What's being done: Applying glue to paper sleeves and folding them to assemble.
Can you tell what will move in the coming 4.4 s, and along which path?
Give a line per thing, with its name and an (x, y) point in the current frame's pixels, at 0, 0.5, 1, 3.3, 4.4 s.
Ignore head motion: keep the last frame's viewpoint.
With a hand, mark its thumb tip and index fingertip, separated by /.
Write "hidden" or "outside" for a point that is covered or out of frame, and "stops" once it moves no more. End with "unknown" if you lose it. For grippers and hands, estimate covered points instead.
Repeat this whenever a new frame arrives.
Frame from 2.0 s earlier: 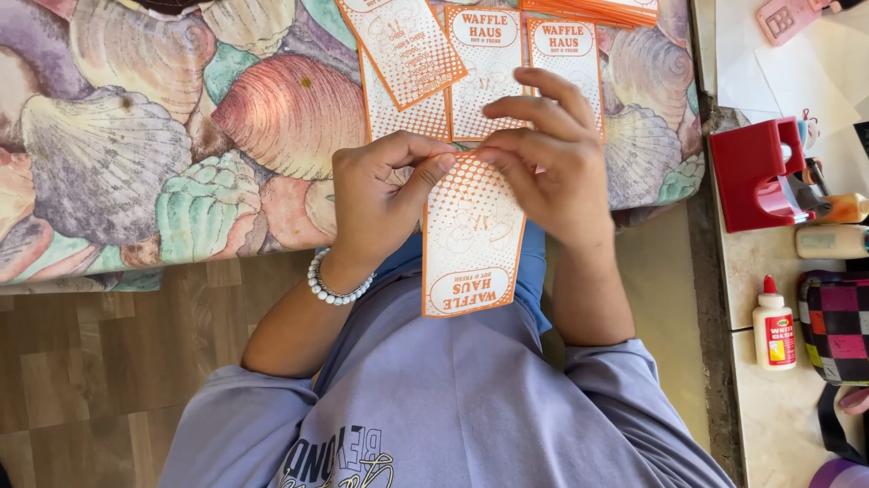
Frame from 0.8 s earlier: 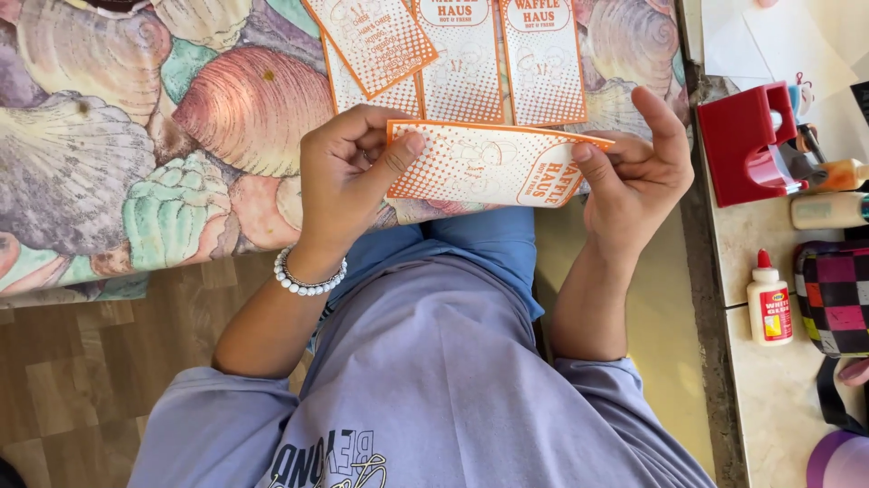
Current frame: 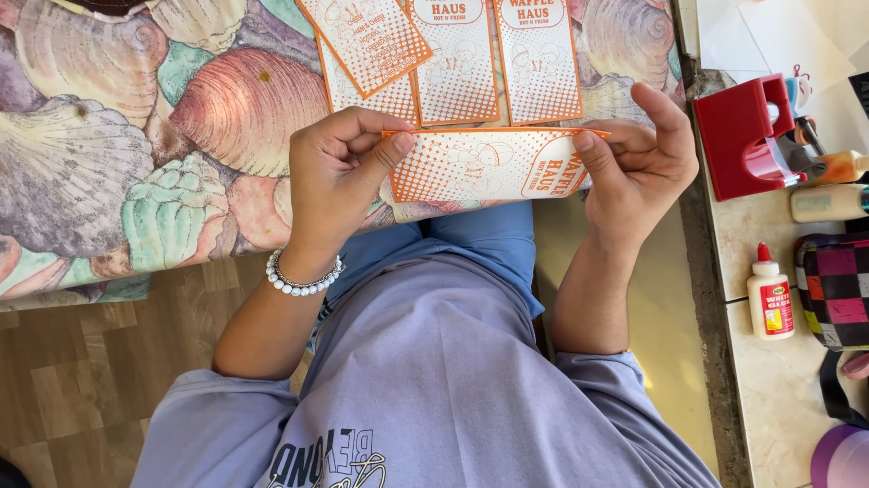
orange and white Waffle Haus paper sleeve: (489, 164) (472, 186) (456, 192) (641, 95) (641, 95)
left hand: (412, 136)/(409, 133) (424, 186)/(435, 162) (444, 222)/(443, 176) outside outside
right hand: (582, 129)/(642, 89) (514, 140)/(506, 134) (458, 178)/(451, 150) (692, 29)/outside (710, 17)/outside

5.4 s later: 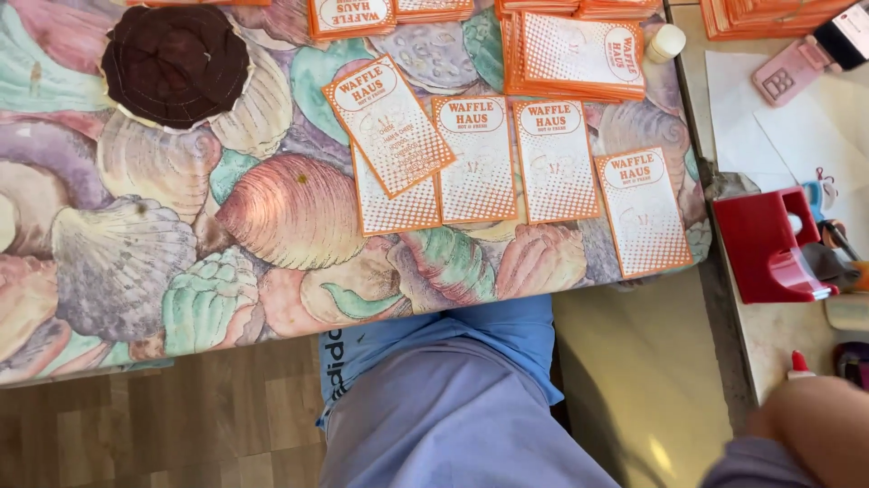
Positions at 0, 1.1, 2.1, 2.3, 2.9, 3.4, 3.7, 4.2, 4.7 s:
orange and white Waffle Haus paper sleeve: (555, 161) (545, 165) (619, 201) (639, 182) (634, 160) (610, 201) (563, 207) (557, 232) (561, 209)
left hand: (200, 404)/(180, 380) (476, 251)/(497, 225) (493, 222)/(517, 198) (485, 216)/(511, 196) (477, 200)/(491, 187) (491, 213)/(529, 189) (493, 221)/(537, 201) (498, 258)/(523, 233) (507, 257)/(508, 217)
right hand: (754, 234)/(769, 230) (519, 227)/(561, 197) (711, 223)/(725, 207) (702, 218)/(711, 203) (713, 198)/(737, 181) (678, 244)/(663, 232) (572, 258)/(540, 268) (631, 255)/(598, 261) (678, 278)/(689, 268)

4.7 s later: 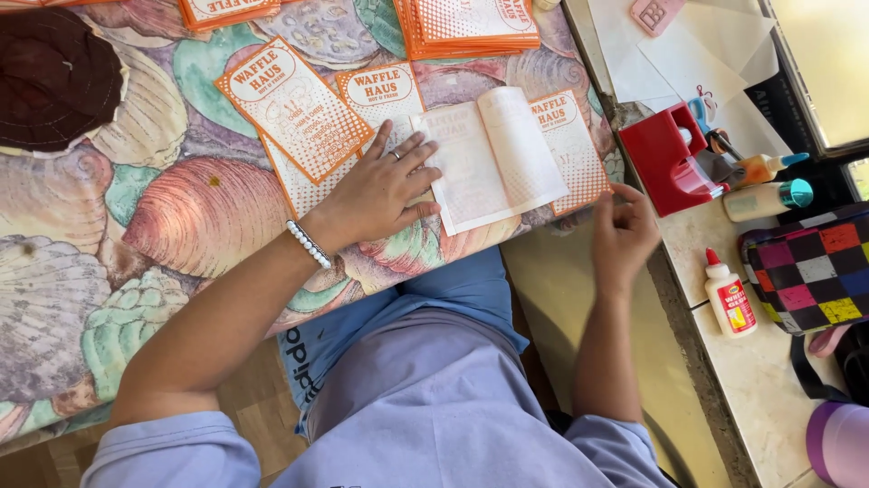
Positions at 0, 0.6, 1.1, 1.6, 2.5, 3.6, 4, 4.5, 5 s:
white glue bottle with red nozzle: (729, 298) (726, 297) (760, 275) (701, 268) (536, 205) (504, 212) (549, 200) (543, 209) (568, 203)
left hand: (446, 213)/(440, 176) (455, 203)/(487, 192) (456, 203)/(491, 197) (451, 206)/(472, 189) (445, 219)/(471, 181) (444, 220)/(470, 182) (444, 219)/(470, 182) (442, 219)/(469, 182) (486, 156)/(488, 124)
right hand: (605, 201)/(612, 190) (718, 330)/(757, 305) (757, 285)/(755, 291) (694, 290)/(713, 269) (513, 191)/(518, 204) (487, 201)/(497, 209) (531, 187)/(537, 195) (529, 193)/(537, 207) (554, 189)/(557, 196)

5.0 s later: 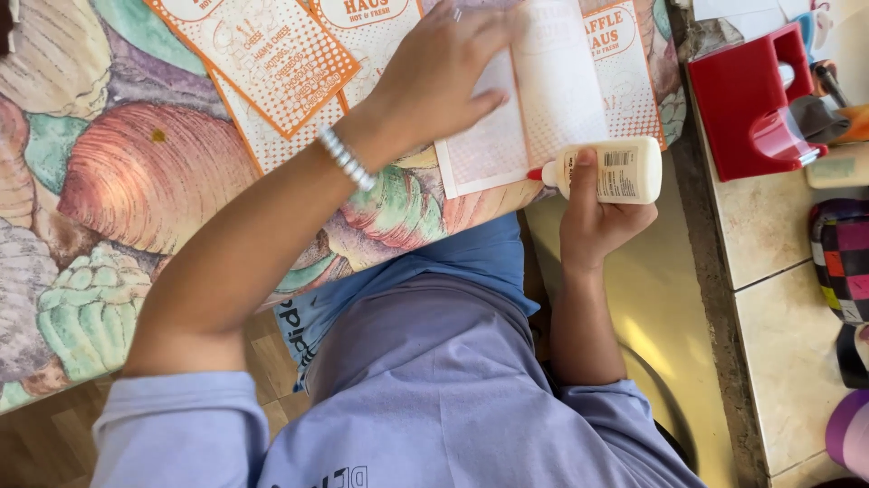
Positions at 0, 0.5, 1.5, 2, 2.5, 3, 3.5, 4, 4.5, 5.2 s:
orange and white Waffle Haus paper sleeve: (517, 92) (506, 103) (492, 137) (485, 132) (487, 139) stops
white glue bottle with red nozzle: (604, 171) (709, 202) (511, 200) (496, 204) (503, 203) (521, 198) (562, 179) (584, 170) (610, 156) (611, 158)
left hand: (504, 98)/(509, 53) (504, 58)/(491, 19) (455, 139)/(440, 83) (437, 135)/(432, 129) (440, 185)/(440, 140) (438, 158)/(416, 164) (430, 129)/(407, 142) (431, 126)/(405, 142) stops
right hand: (588, 149)/(590, 157) (704, 189)/(725, 190) (485, 188)/(496, 184) (469, 193)/(484, 191) (477, 189)/(491, 190) (496, 180)/(511, 184) (541, 158)/(551, 171) (568, 149)/(575, 156) (598, 134)/(608, 136) (605, 134)/(619, 136)

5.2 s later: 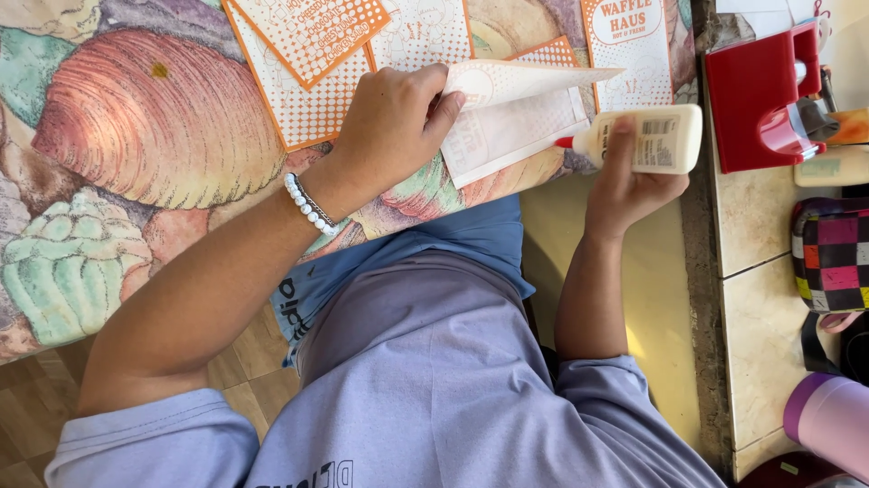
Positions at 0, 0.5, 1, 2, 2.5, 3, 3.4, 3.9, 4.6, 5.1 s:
orange and white Waffle Haus paper sleeve: (516, 113) (515, 110) (526, 123) (523, 148) (522, 181) (527, 200) (500, 191) (494, 209) (505, 185) (506, 192)
white glue bottle with red nozzle: (639, 140) (663, 131) (750, 210) (765, 255) stops
left hand: (460, 93)/(428, 110) (459, 94)/(428, 110) (473, 141)/(455, 145) (480, 202)/(458, 178) (476, 175)/(470, 160) (477, 192)/(474, 191) (429, 195)/(423, 190) (487, 194)/(483, 190) (391, 170)/(402, 156) (383, 167)/(384, 140)
right hand: (632, 116)/(645, 120) (652, 109)/(664, 111) (753, 194)/(793, 198) (570, 167)/(670, 82) (555, 193)/(679, 100) (557, 212)/(587, 148) (572, 235)/(608, 124) (514, 211)/(550, 109) (619, 145)/(719, 75) (585, 124)/(614, 95)

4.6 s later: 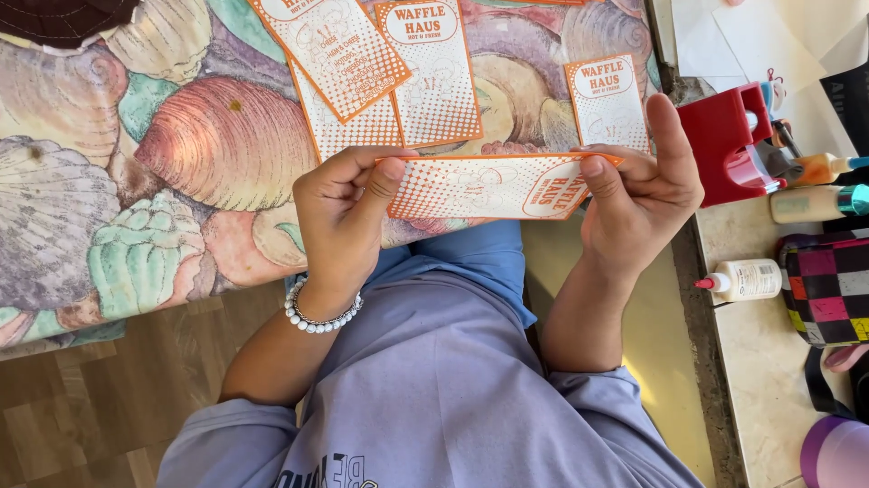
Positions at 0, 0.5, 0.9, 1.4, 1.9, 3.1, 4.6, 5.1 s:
orange and white Waffle Haus paper sleeve: (492, 186) (494, 197) (480, 203) (470, 203) (485, 197) (614, 115) stops
left hand: (398, 162)/(408, 157) (392, 164)/(394, 144) (435, 251)/(440, 199) (427, 263)/(428, 195) (426, 252)/(424, 196) (433, 163)/(449, 113) (435, 147)/(438, 132) (434, 137)/(437, 125)
right hand: (587, 160)/(663, 105) (564, 149)/(586, 125) (515, 155)/(507, 150) (466, 199)/(454, 167) (564, 197)/(579, 187) (639, 110)/(677, 44) outside outside

